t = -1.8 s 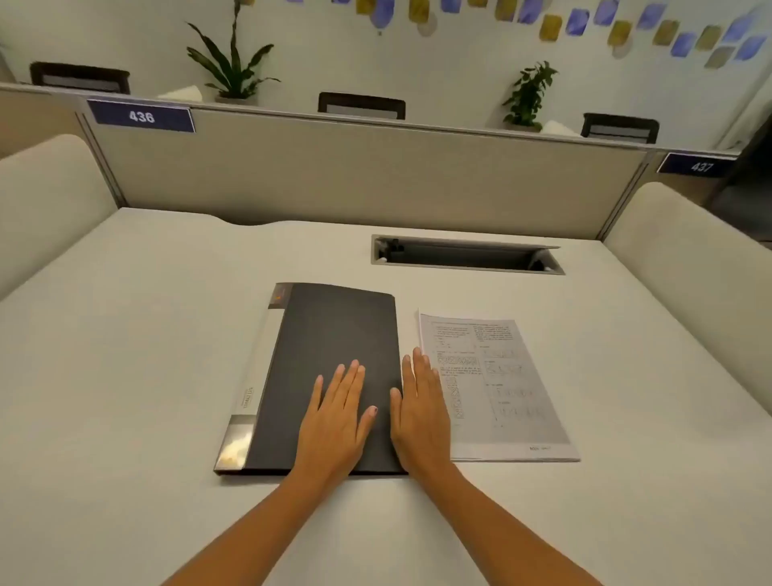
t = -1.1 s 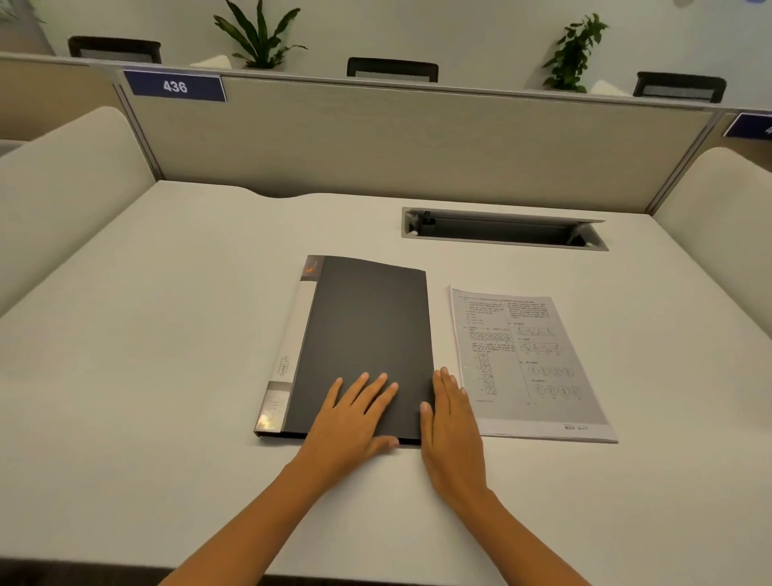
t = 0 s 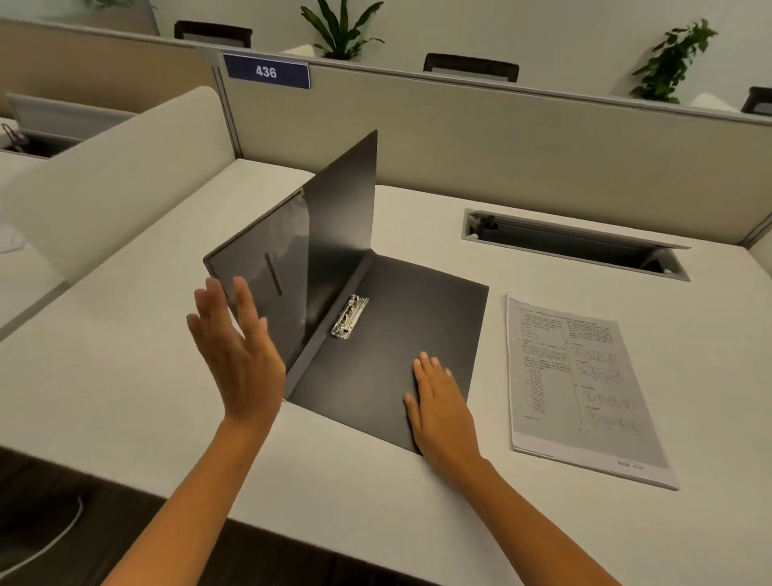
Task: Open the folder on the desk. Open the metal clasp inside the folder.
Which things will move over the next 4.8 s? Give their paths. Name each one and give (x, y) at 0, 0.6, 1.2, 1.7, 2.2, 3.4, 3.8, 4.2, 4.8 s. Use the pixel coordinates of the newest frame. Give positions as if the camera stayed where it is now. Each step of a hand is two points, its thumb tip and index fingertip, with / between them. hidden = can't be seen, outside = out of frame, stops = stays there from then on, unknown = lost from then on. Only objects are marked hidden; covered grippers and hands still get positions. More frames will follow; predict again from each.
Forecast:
dark gray folder: (344, 314) (335, 320) (341, 334) stops
left hand: (257, 312)/(223, 281) (302, 362)/(280, 331) (322, 381)/(297, 365) (344, 328)/(329, 305) (358, 335)/(339, 293) (360, 293)/(368, 293) (364, 271)/(372, 283) (362, 287)/(365, 280) (359, 304)/(364, 285)
right hand: (407, 391)/(419, 357) (410, 393)/(418, 357) (439, 376)/(442, 364) (395, 327)/(403, 297) (387, 325)/(399, 297) (386, 325)/(396, 300) (392, 326)/(397, 302) (393, 326)/(396, 301) (406, 325)/(411, 301)

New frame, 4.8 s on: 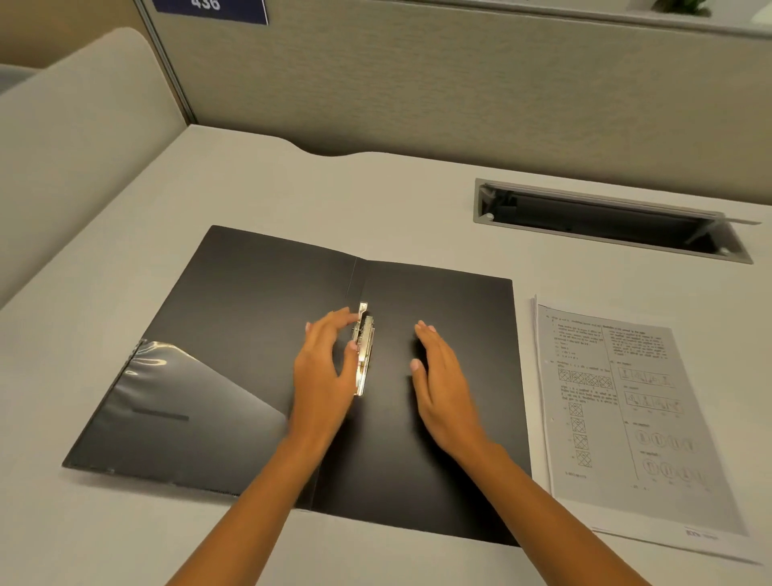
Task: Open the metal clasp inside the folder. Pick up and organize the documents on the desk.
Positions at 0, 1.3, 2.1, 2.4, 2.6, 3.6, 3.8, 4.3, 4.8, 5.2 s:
stack of printed papers: (627, 417) (611, 419) (626, 423) (648, 399) (646, 361) (502, 331) (504, 326) (495, 328) (435, 293) (429, 307)
left hand: (352, 342)/(357, 315) (558, 463)/(562, 404) (558, 463)/(567, 406) (561, 449)/(569, 390) (553, 378)/(532, 328) (411, 356)/(402, 327) (410, 362)/(408, 334) (402, 362)/(397, 340) (348, 362)/(368, 348) (369, 392)/(390, 383)
right hand: (414, 360)/(419, 325) (655, 452)/(733, 471) (722, 461)/(720, 460) outside outside (570, 392)/(583, 389) (560, 399)/(574, 395) (562, 406)/(571, 400) (585, 418)/(597, 378) (522, 426)/(546, 395)

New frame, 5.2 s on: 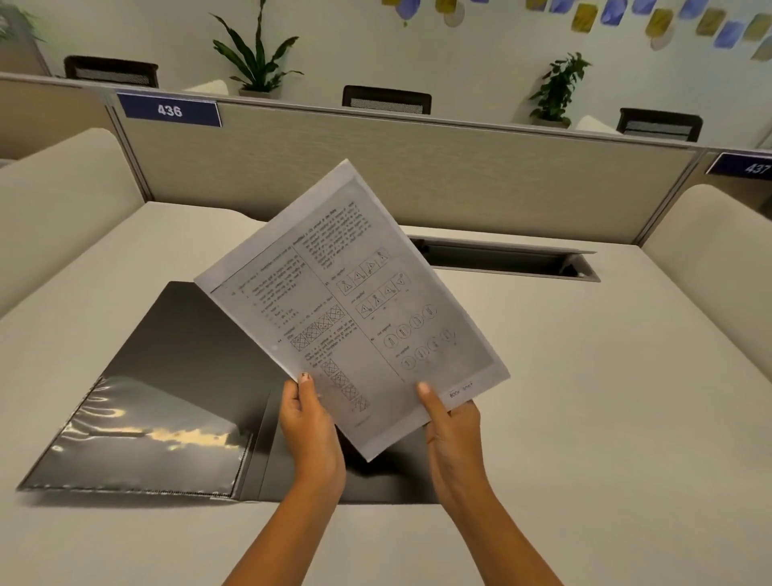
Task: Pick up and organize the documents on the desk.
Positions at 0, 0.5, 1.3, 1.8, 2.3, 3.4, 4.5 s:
stack of printed papers: (350, 312) (368, 331) (354, 370) (357, 368) (336, 320) (382, 329) (381, 331)
left hand: (304, 374)/(319, 362) (254, 362)/(244, 347) (244, 379)/(247, 374) (251, 389)/(254, 385) (237, 324)/(236, 313) (298, 346)/(313, 345) (301, 355)/(310, 352)
right hand: (417, 380)/(431, 355) (464, 360)/(470, 349) (437, 392)/(446, 378) (443, 400)/(448, 378) (431, 331)/(493, 290) (447, 357)/(439, 355) (441, 373)/(434, 368)

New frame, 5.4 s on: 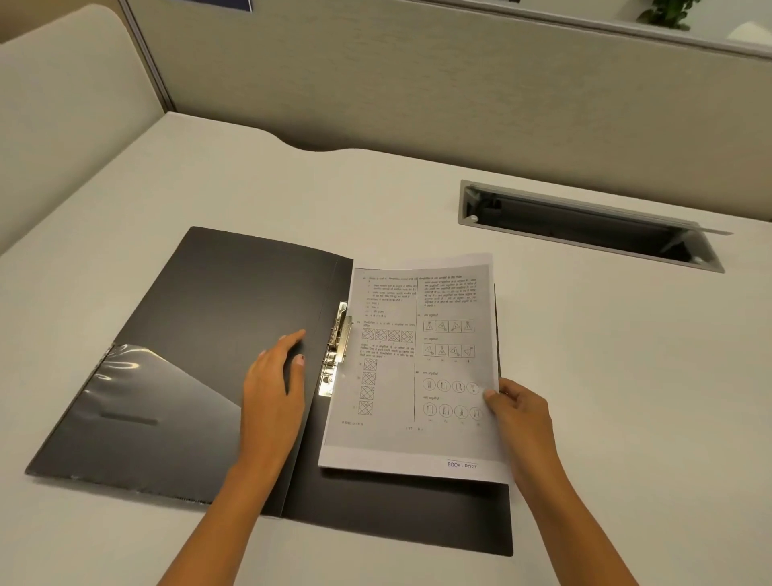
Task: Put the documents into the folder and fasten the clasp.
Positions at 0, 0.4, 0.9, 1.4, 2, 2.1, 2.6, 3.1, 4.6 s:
stack of printed papers: (416, 362) (414, 367) (414, 366) (414, 369) (412, 379) stops
left hand: (298, 359)/(295, 338) (298, 361)/(298, 341) (288, 365)/(296, 346) (293, 369)/(297, 350) (297, 370)/(299, 352) (302, 370)/(301, 351) (324, 420)/(314, 388) (343, 501)/(306, 406) (341, 497)/(307, 406)
right hand: (485, 385)/(479, 385) (482, 388)/(477, 386) (480, 386)/(481, 384) (477, 396)/(487, 368) (479, 410)/(490, 382) (486, 407)/(491, 384) (482, 432)/(501, 398) (458, 524)/(504, 429) (469, 510)/(494, 440)

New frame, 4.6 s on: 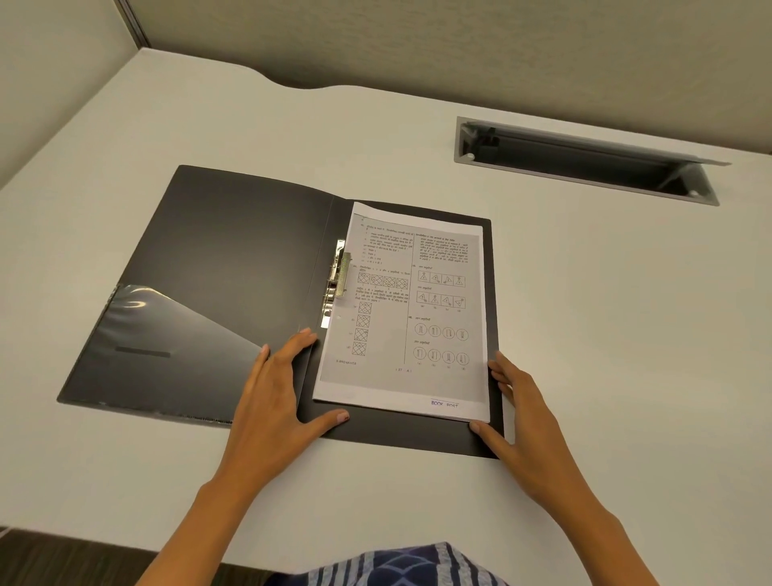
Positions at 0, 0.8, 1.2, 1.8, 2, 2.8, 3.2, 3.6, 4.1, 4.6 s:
left hand: (348, 412)/(311, 335) (348, 412)/(311, 337) (343, 403)/(311, 336) (340, 400)/(314, 338) stops
right hand: (466, 421)/(489, 360) (458, 423)/(490, 362) (460, 424)/(491, 361) (446, 288)/(462, 249) (431, 234)/(431, 199) (416, 224)/(411, 200) (417, 231)/(418, 203) (453, 282)/(483, 256) (470, 298)/(500, 279) (449, 286)/(478, 260)

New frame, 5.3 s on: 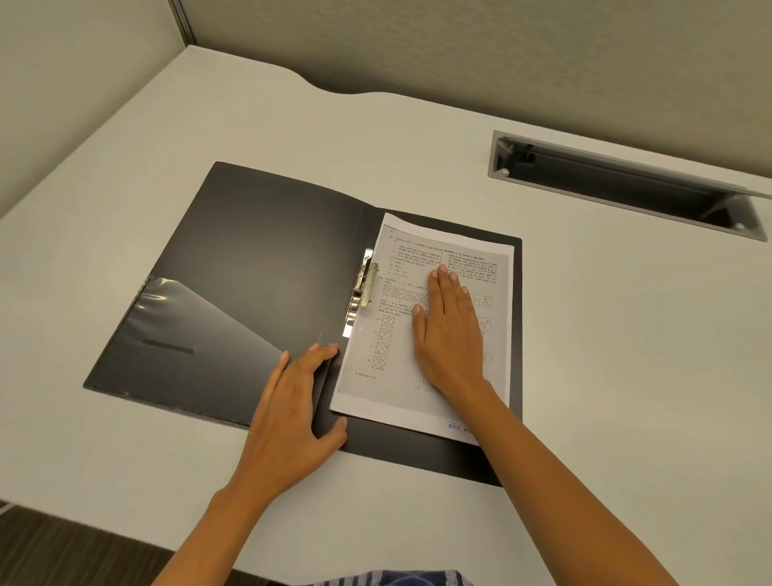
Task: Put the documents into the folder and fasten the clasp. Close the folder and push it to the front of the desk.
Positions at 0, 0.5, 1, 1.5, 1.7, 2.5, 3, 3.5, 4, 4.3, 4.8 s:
dark gray folder: (334, 314) (334, 314) (334, 314) (334, 314) (334, 314) (334, 314) (334, 314) (334, 314) (327, 329) (321, 336) (432, 338)
left hand: (350, 418)/(331, 349) (336, 296)/(338, 268) (333, 258)/(344, 257) (353, 288)/(338, 284) (350, 304)/(324, 297) (355, 316)/(323, 307) (354, 316)/(326, 307) (261, 366)/(177, 352) (191, 391)/(197, 374) (215, 390)/(220, 388) (430, 427)/(419, 354)
right hand: (417, 305)/(438, 270) (417, 306)/(439, 271) (415, 306)/(438, 271) (415, 305)/(438, 270) (416, 305)/(439, 270) (416, 306)/(439, 270) (418, 306)/(439, 270) (419, 306)/(439, 271) (428, 307)/(443, 272) (448, 339)/(463, 302) (519, 371)/(510, 351)

